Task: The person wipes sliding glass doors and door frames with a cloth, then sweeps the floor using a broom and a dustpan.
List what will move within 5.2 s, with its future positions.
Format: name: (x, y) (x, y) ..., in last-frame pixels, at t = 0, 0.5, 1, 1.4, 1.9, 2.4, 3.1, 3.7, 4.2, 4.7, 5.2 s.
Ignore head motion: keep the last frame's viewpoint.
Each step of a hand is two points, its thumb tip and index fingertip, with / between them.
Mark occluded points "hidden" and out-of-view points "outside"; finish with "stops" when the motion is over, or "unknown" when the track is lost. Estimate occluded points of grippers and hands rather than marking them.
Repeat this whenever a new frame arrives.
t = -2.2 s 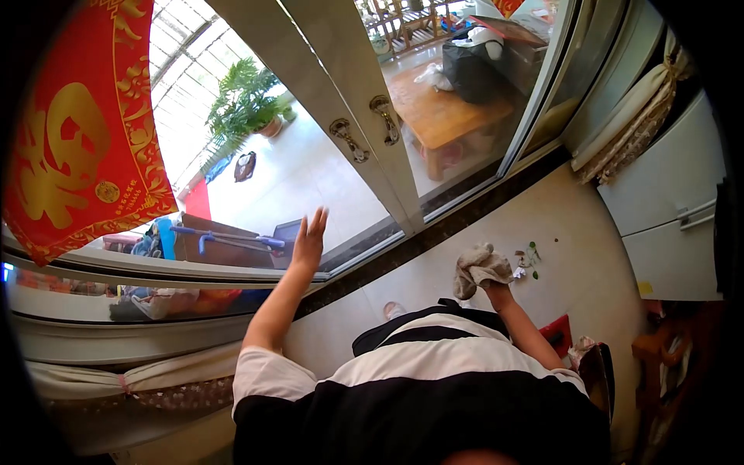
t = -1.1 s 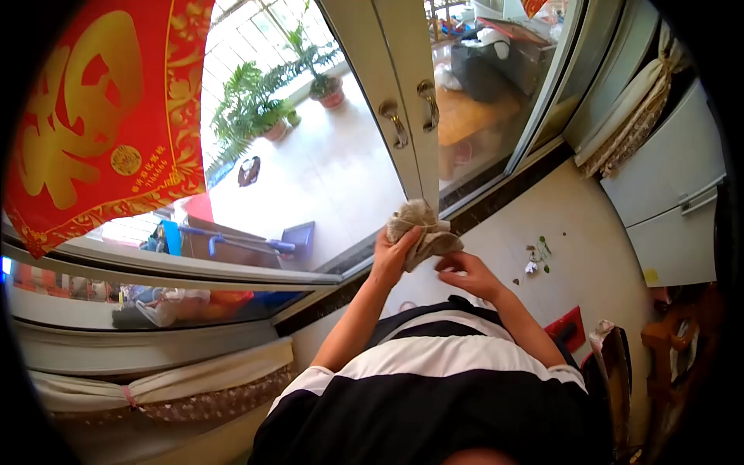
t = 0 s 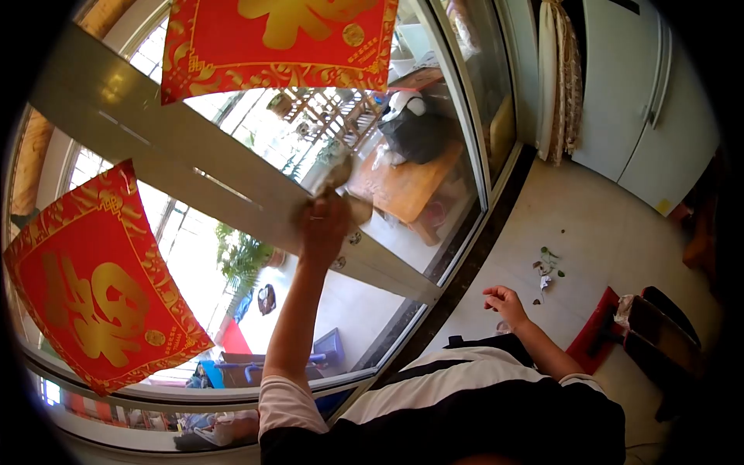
beige cleaning cloth: (334, 195) (341, 146) (298, 93) (386, 189) (408, 144) (427, 112) (455, 150) (438, 217) (553, 114) (600, 65) (584, 53)
left hand: (336, 212)/(335, 202) (347, 154)/(345, 150) (307, 106)/(308, 89) (390, 192)/(391, 184) (407, 149)/(415, 140) (427, 115)/(436, 105) (459, 159)/(461, 151) (444, 231)/(442, 230) (545, 107)/(546, 118) (604, 62)/(602, 65) (591, 64)/(580, 53)
right hand: (490, 297)/(485, 294) (522, 282)/(518, 279) (541, 278)/(539, 275) (540, 288)/(536, 284) (561, 291)/(558, 287) (577, 299)/(576, 294) (560, 246)/(557, 243) (562, 242)/(560, 238) (598, 172)/(594, 169) (604, 78)/(600, 71) (582, 46)/(585, 51)

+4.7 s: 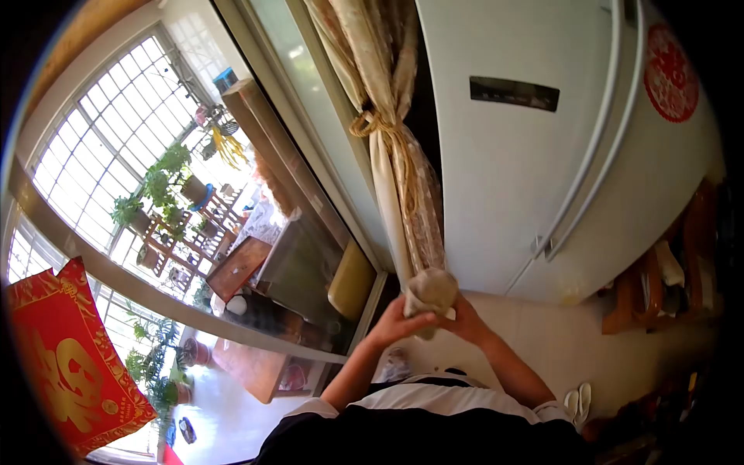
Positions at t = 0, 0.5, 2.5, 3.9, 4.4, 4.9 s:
beige cleaning cloth: (429, 296) (409, 263) (89, 141) hidden hidden hidden
left hand: (431, 309)/(433, 299) (417, 286)/(407, 252) (115, 109)/(88, 120) unknown
right hand: (431, 319)/(434, 293) (401, 261)/(411, 260) (268, 147)/(257, 134) (225, 42)/(223, 19) (216, 43)/(222, 21) (211, 47)/(219, 21)

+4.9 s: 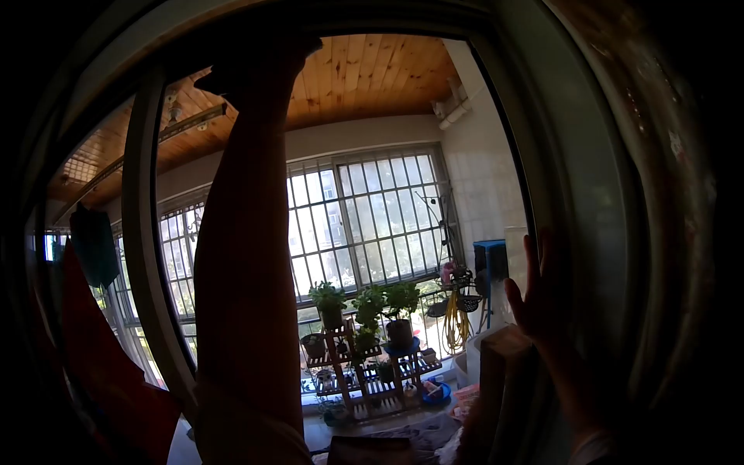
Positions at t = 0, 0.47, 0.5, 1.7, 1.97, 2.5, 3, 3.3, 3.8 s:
beige cleaning cloth: (258, 64) (227, 73) (231, 71) (390, 43) (426, 49) (467, 52) (501, 121) (470, 74) (470, 80)
left hand: (308, 30)/(297, 21) (288, 38)/(279, 19) (291, 37)/(281, 18) (445, 34)/(431, 36) (461, 45)/(444, 33) (497, 56)/(487, 46) (533, 161)/(535, 109) (507, 99)/(505, 70) (509, 96)/(509, 80)

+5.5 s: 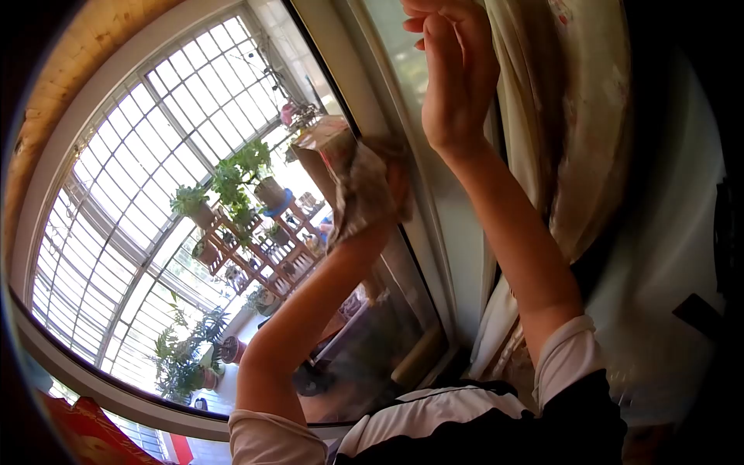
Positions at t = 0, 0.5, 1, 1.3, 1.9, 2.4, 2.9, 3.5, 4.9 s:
beige cleaning cloth: (365, 186) (323, 127) (408, 286) (373, 214) (411, 291) (196, 148) (333, 173) outside outside
left hand: (353, 155)/(370, 134) (360, 146)/(364, 108) (416, 254)/(431, 255) (403, 210)/(398, 189) (429, 264)/(432, 266) (262, 131)/(236, 95) (374, 181)/(366, 146) outside unknown
right hand: (444, 16)/(419, 3) (461, 84)/(422, 60) (581, 185)/(548, 152) (555, 234)/(531, 195) (567, 269)/(550, 251) (475, 264)/(454, 257) (429, 179)/(407, 172) (349, 81)/(343, 64) (330, 108)/(321, 83)

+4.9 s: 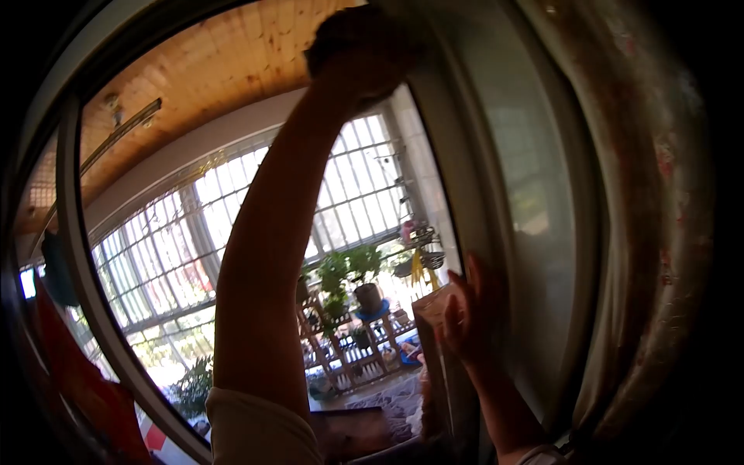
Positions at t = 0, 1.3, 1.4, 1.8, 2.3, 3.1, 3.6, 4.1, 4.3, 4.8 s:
beige cleaning cloth: (360, 52) (98, 129) (93, 126) (120, 96) (45, 135) (60, 125) (58, 132) (73, 133) (70, 160) (112, 338)
left hand: (421, 59)/(396, 30) (102, 89)/(89, 94) (96, 79)/(86, 80) (142, 56)/(124, 49) unknown
right hand: (456, 296)/(455, 270) (457, 293)/(458, 269) (457, 293)/(459, 269) (458, 295)/(462, 269) stops

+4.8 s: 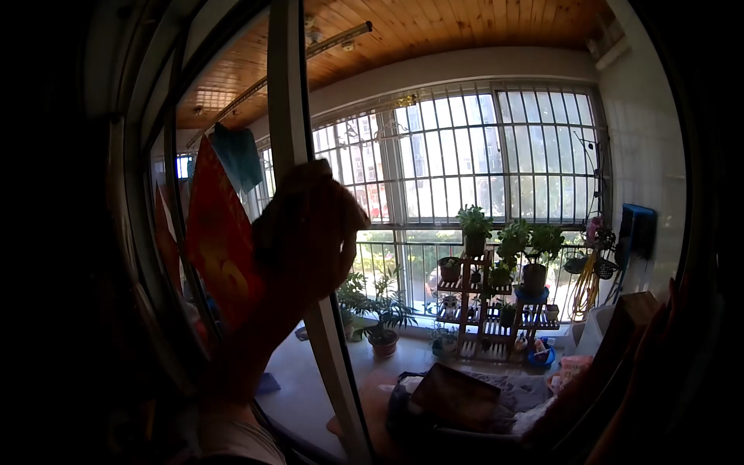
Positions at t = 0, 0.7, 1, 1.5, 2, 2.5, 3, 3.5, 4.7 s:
beige cleaning cloth: (309, 219) (265, 133) (304, 240) (338, 357) (364, 372) outside outside (425, 360) (439, 335)
left hand: (349, 228)/(341, 192) (317, 77)/(312, 61) (341, 244)/(332, 218) (356, 363)/(360, 343) (395, 379)/(379, 356) outside/(381, 457) outside (345, 399)/(324, 363) (355, 399)/(331, 371)
right hand: (667, 306)/(675, 283) (674, 304)/(682, 282) (675, 306)/(685, 295) (617, 353)/(623, 335) (469, 442)/(461, 438) outside/(446, 462) outside (408, 358)/(422, 333) (389, 356)/(396, 331)

